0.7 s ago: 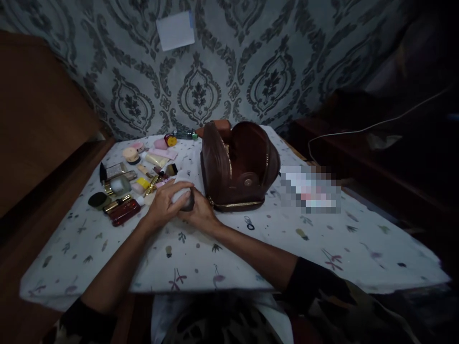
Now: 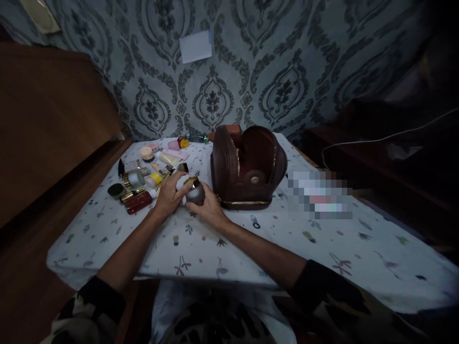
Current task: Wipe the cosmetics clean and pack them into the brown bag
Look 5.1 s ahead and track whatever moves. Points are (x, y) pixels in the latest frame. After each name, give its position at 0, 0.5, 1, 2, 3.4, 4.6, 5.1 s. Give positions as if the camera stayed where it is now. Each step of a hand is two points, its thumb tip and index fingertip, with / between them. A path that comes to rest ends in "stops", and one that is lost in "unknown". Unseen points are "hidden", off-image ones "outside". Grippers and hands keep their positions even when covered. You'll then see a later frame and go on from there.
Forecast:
left hand: (191, 182)/(190, 177) (187, 179)/(182, 176) (191, 185)/(197, 183) (193, 182)/(192, 175) (185, 185)/(182, 182) (193, 190)/(192, 175) (186, 182)/(187, 179)
right hand: (186, 202)/(191, 180) (185, 199)/(193, 182) (185, 202)/(191, 192) (188, 203)/(190, 179) (198, 187)/(190, 193) (199, 181)/(191, 188) (201, 187)/(191, 188)

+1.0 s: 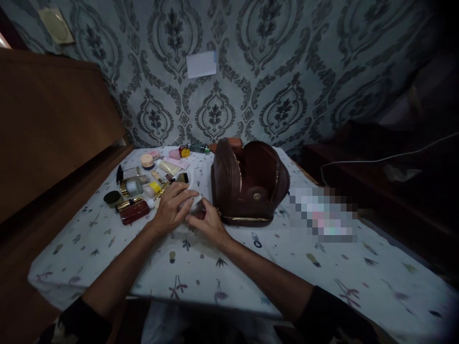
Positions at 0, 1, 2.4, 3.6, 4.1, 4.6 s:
white wipe: (190, 194) (187, 195) (181, 196) (184, 196) (179, 194) (189, 200)
left hand: (191, 198)/(198, 196) (194, 195)/(193, 187) (185, 198)/(182, 193) (193, 203)/(193, 187) (186, 194)/(187, 190) (197, 209)/(194, 187)
right hand: (184, 216)/(191, 204) (188, 217)/(190, 191) (199, 201)/(190, 206) (200, 194)/(191, 200) (202, 202)/(191, 201) (200, 195)/(188, 205)

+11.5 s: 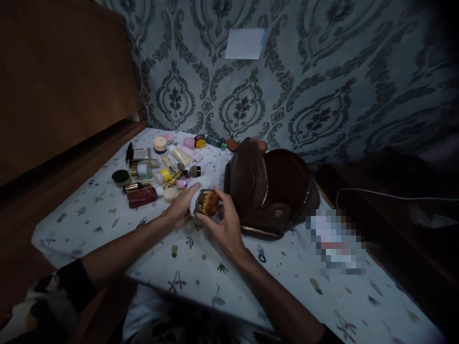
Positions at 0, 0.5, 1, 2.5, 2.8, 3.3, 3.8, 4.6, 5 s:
frosted jar with gold lid: (207, 203) (205, 202) (202, 204) (201, 205) (198, 206) (203, 205) (207, 199) (211, 195) (212, 194)
white wipe: (194, 199) (193, 198) (190, 187) (194, 188) (189, 197) (194, 211) (196, 216) (196, 226) (192, 219)
left hand: (202, 183)/(206, 190) (205, 185)/(205, 187) (199, 183)/(198, 181) (199, 185)/(200, 188) (199, 183)/(204, 189) (203, 186)/(201, 203) (203, 200)/(202, 205) (210, 211)/(193, 222) (200, 210)/(191, 222)
right hand: (198, 212)/(211, 187) (201, 212)/(208, 187) (197, 212)/(206, 191) (195, 216)/(203, 191) (200, 214)/(196, 194) (198, 215)/(205, 189) (201, 212)/(215, 183) (211, 204)/(223, 183) (210, 204)/(223, 183)

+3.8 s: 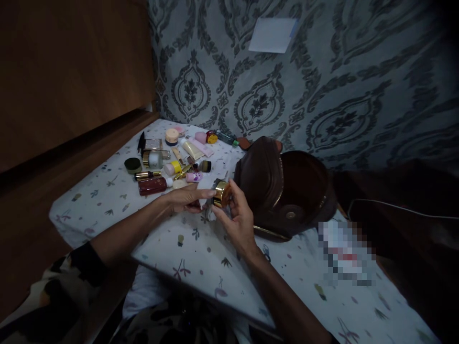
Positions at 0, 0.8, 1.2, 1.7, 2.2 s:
white wipe: (208, 208) (206, 218) (203, 211) (205, 186) (204, 178)
left hand: (218, 193)/(214, 198) (223, 205)/(203, 214) (213, 203)/(201, 214) (214, 180)/(211, 186) (215, 182)/(212, 186)
right hand: (212, 205)/(228, 178) (224, 198)/(237, 179) (223, 198)/(236, 179) (208, 209)/(219, 186) (208, 207)/(219, 182)

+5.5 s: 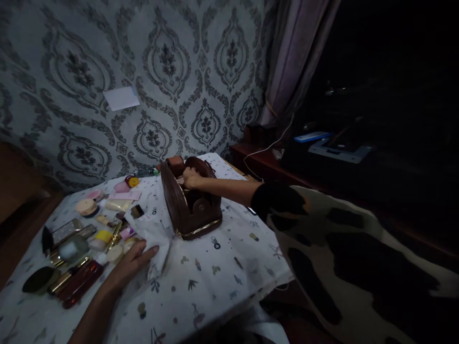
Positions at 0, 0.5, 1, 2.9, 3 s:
white wipe: (153, 245) (150, 259) (143, 242) hidden hidden
small round pink compact: (95, 196) (95, 196) (95, 196) hidden (83, 175)
left hand: (161, 247)/(154, 255) (155, 250)/(145, 258) (144, 237)/(147, 239) unknown
right hand: (177, 175)/(181, 168) (142, 263)/(138, 237) (148, 253)/(150, 252) (158, 260)/(148, 261) (157, 257)/(147, 259)

